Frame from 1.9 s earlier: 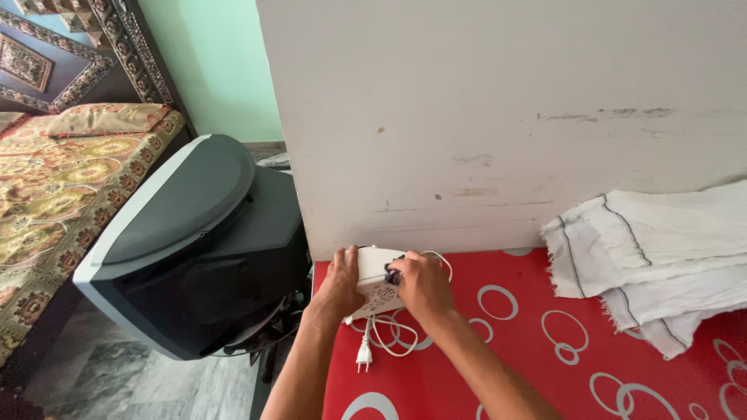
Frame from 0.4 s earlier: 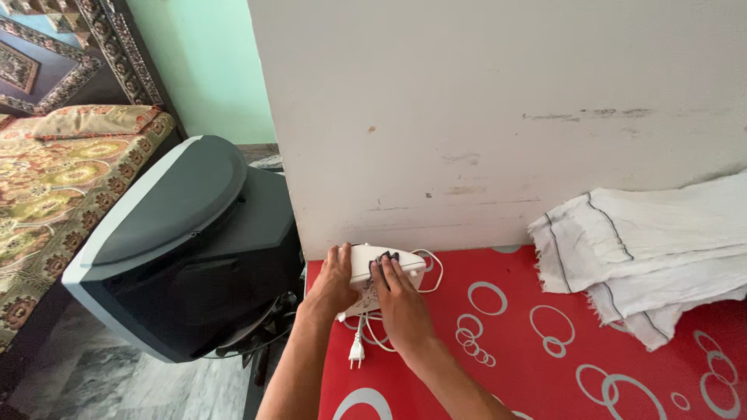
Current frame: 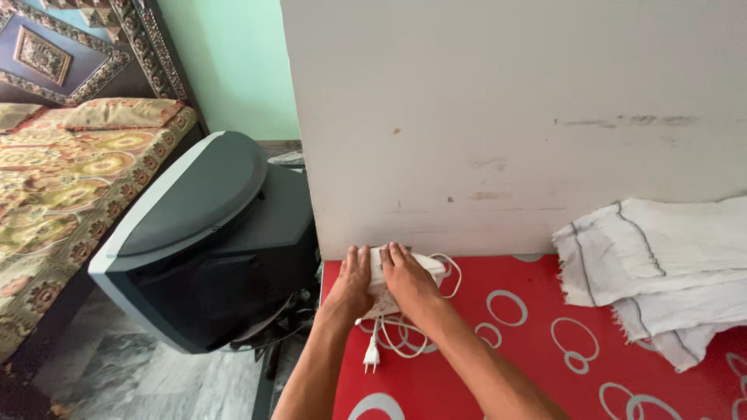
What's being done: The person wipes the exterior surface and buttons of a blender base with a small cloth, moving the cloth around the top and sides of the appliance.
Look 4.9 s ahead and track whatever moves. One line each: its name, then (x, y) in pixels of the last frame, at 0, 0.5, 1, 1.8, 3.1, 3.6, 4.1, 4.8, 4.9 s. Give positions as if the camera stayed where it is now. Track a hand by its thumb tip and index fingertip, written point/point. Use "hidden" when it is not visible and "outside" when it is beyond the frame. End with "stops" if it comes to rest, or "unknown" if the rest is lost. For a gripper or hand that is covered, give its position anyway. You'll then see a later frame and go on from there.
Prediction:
small dark patterned cloth: (403, 262) (397, 264) (391, 266) (375, 252) (357, 258) (352, 278) (411, 262) stops
right hand: (401, 277)/(387, 246) (404, 270)/(385, 241) (389, 301)/(385, 268) (396, 263)/(377, 242) (367, 287)/(343, 261) (372, 296)/(345, 270) (441, 278)/(413, 256) (429, 279)/(412, 250) (425, 280)/(414, 253)

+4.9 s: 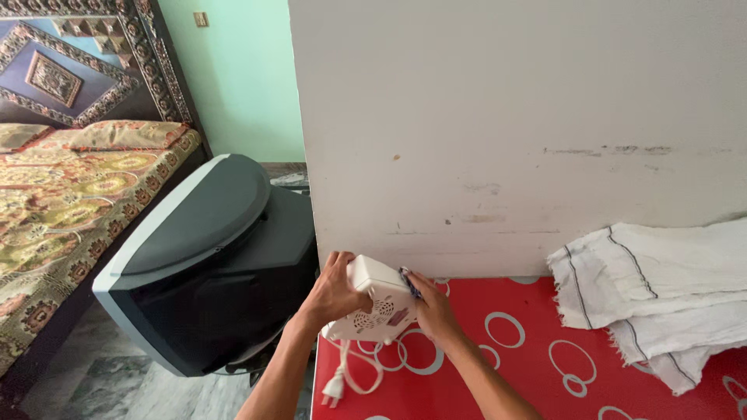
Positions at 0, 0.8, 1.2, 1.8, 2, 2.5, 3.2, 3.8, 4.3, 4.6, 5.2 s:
white blender base: (376, 300) (403, 306) (404, 306) (399, 298) (397, 299) (396, 305) (395, 303) (398, 304) (401, 297) (390, 293) (393, 301)
small dark patterned cloth: (410, 282) (424, 269) (423, 279) (423, 284) (420, 271) (424, 283) (411, 288) (411, 286) (411, 291) (399, 274) (397, 289)
left hand: (368, 309)/(352, 260) (406, 318)/(407, 269) (413, 333)/(400, 265) (391, 322)/(371, 265) (391, 323)/(368, 266) (399, 333)/(371, 271) (396, 333)/(372, 270) (400, 325)/(374, 270) (395, 324)/(374, 262) (394, 319)/(372, 259) (393, 325)/(370, 265)
right hand: (419, 299)/(409, 273) (432, 280)/(425, 266) (430, 287)/(426, 271) (428, 298)/(428, 280) (426, 280)/(424, 265) (425, 293)/(428, 274) (423, 302)/(418, 278) (421, 299)/(415, 279) (426, 315)/(409, 288) (412, 275)/(405, 260) (405, 306)/(397, 284)

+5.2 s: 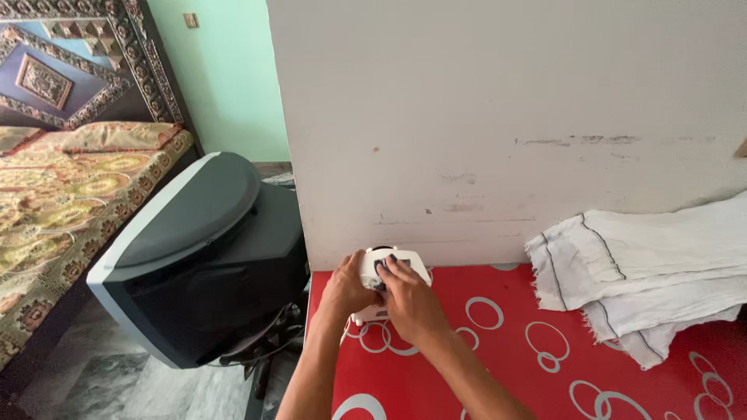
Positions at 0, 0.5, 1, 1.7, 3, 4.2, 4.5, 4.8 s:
small dark patterned cloth: (383, 270) (380, 271) (371, 265) (391, 272) (422, 268) (398, 264) stops
left hand: (380, 305)/(359, 249) (379, 300)/(363, 263) (391, 308)/(370, 261) (392, 300)/(372, 264) (389, 286)/(370, 253) (387, 295)/(364, 259) (389, 294)/(368, 257) (390, 298)/(372, 260)
right hand: (389, 285)/(382, 266) (390, 274)/(383, 259) (364, 264)/(357, 256) (383, 272)/(383, 256) (425, 268)/(422, 254) (391, 262)/(395, 247) (393, 276)/(391, 257) (399, 257)/(400, 244)

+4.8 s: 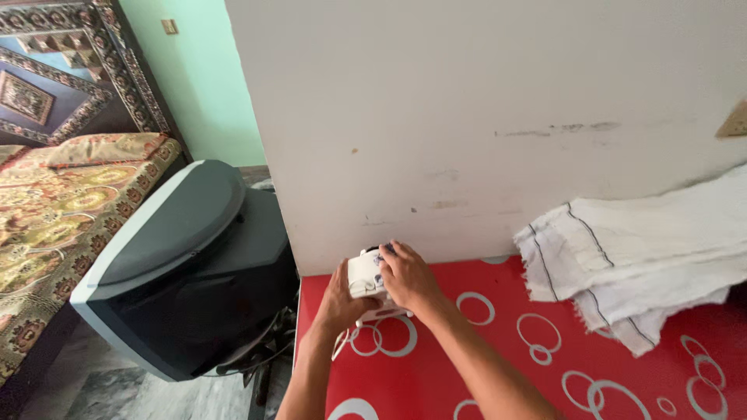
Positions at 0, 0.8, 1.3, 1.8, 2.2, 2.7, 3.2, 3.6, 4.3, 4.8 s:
white blender base: (372, 283) (377, 292) (369, 301) (377, 297) (382, 302) (389, 303) (400, 308) (373, 297) (338, 304) (348, 314)
small dark patterned cloth: (381, 268) (407, 275) (411, 286) (423, 286) (418, 295) (424, 293) (437, 295) (416, 294) hidden hidden
white power cord with plug: (341, 343) (341, 343) (341, 343) (341, 343) (341, 343) (341, 343) (341, 343) (341, 343) (404, 259) (460, 276)
left hand: (377, 304)/(357, 265) (360, 306)/(348, 269) (344, 299)/(338, 272) (329, 277)/(340, 291) (385, 275)/(331, 280) (382, 289)/(355, 259) (363, 271)/(348, 256) (347, 261)/(325, 257) (301, 271)/(324, 273) (318, 275)/(322, 274)
right hand: (384, 261)/(385, 247) (409, 258)/(408, 255) (398, 264)/(391, 263) (411, 261)/(400, 276) (401, 262)/(403, 270) (395, 266)/(398, 262) (407, 268)/(404, 285) (412, 261)/(391, 278) (384, 313)/(381, 313) (408, 276)/(403, 257)

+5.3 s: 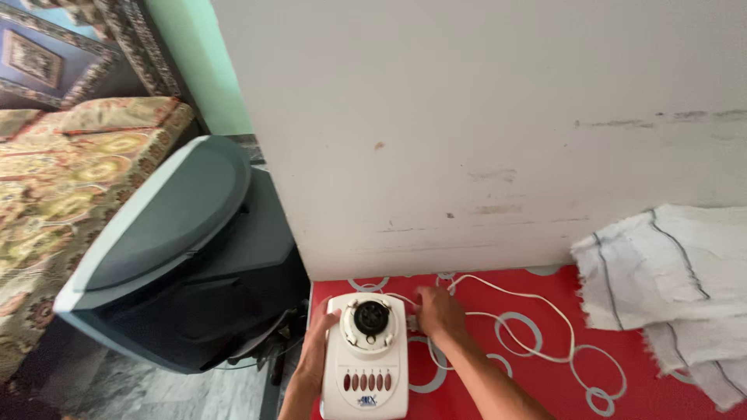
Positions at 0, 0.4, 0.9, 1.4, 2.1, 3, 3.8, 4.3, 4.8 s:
white blender base: (366, 352) (365, 330) (357, 324) (347, 324) stops
small dark patterned cloth: hidden (407, 328) hidden hidden (410, 294) (412, 285) (412, 296) (433, 318) (418, 305)
white power cord with plug: (514, 317) (514, 317) (514, 317) (519, 297) (508, 290) (506, 292) (506, 292) (522, 301) (512, 298)
left hand: (336, 312)/(329, 298) (333, 290)/(335, 281) (321, 282)/(326, 274) (397, 272)/(403, 268) (396, 277)/(392, 275) (397, 273)/(399, 274) stops
right hand: (416, 300)/(418, 300) (401, 283)/(394, 290) (400, 290)/(401, 290) (449, 320)/(452, 312) (409, 294)/(403, 275) (411, 286)/(408, 282) (409, 274)/(403, 281) (436, 297)/(433, 300) (429, 292)/(427, 292)

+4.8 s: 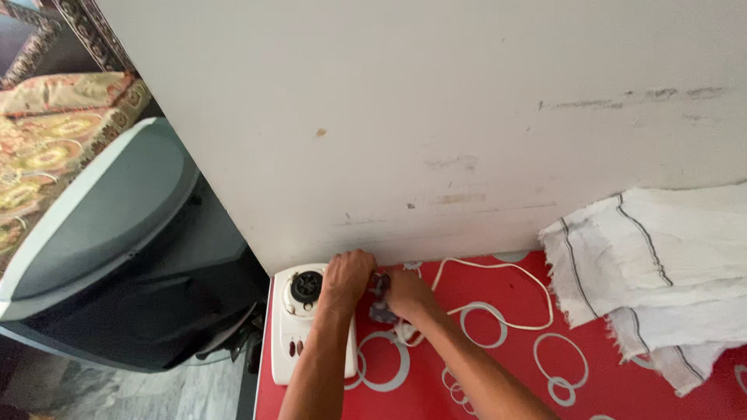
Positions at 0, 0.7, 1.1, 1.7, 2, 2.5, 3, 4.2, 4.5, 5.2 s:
small dark patterned cloth: (381, 301) (390, 301) (406, 311) (390, 302) (397, 297) (412, 319) (409, 311) (426, 328) (420, 312) (418, 306)
white power cord with plug: (473, 295) (483, 297) (491, 301) (482, 299) (484, 302) (505, 321) (513, 330) (511, 346) (509, 350) (504, 355)
left hand: (361, 266)/(361, 271) (375, 273)/(388, 271) (372, 267)/(376, 264) (378, 275)/(391, 269) (377, 272)/(381, 269) (374, 262)/(377, 261) (390, 284)/(404, 279) (404, 282)/(431, 244) (403, 288)/(402, 292) (423, 277)/(425, 275)
right hand: (392, 286)/(391, 286) (395, 283)/(393, 282) (413, 286)/(410, 286) (400, 283)/(398, 278) (404, 281)/(402, 275) (422, 294)/(419, 298) (415, 289)/(412, 281) (436, 307)/(434, 304) (425, 295)/(425, 295) (433, 285)/(429, 284)

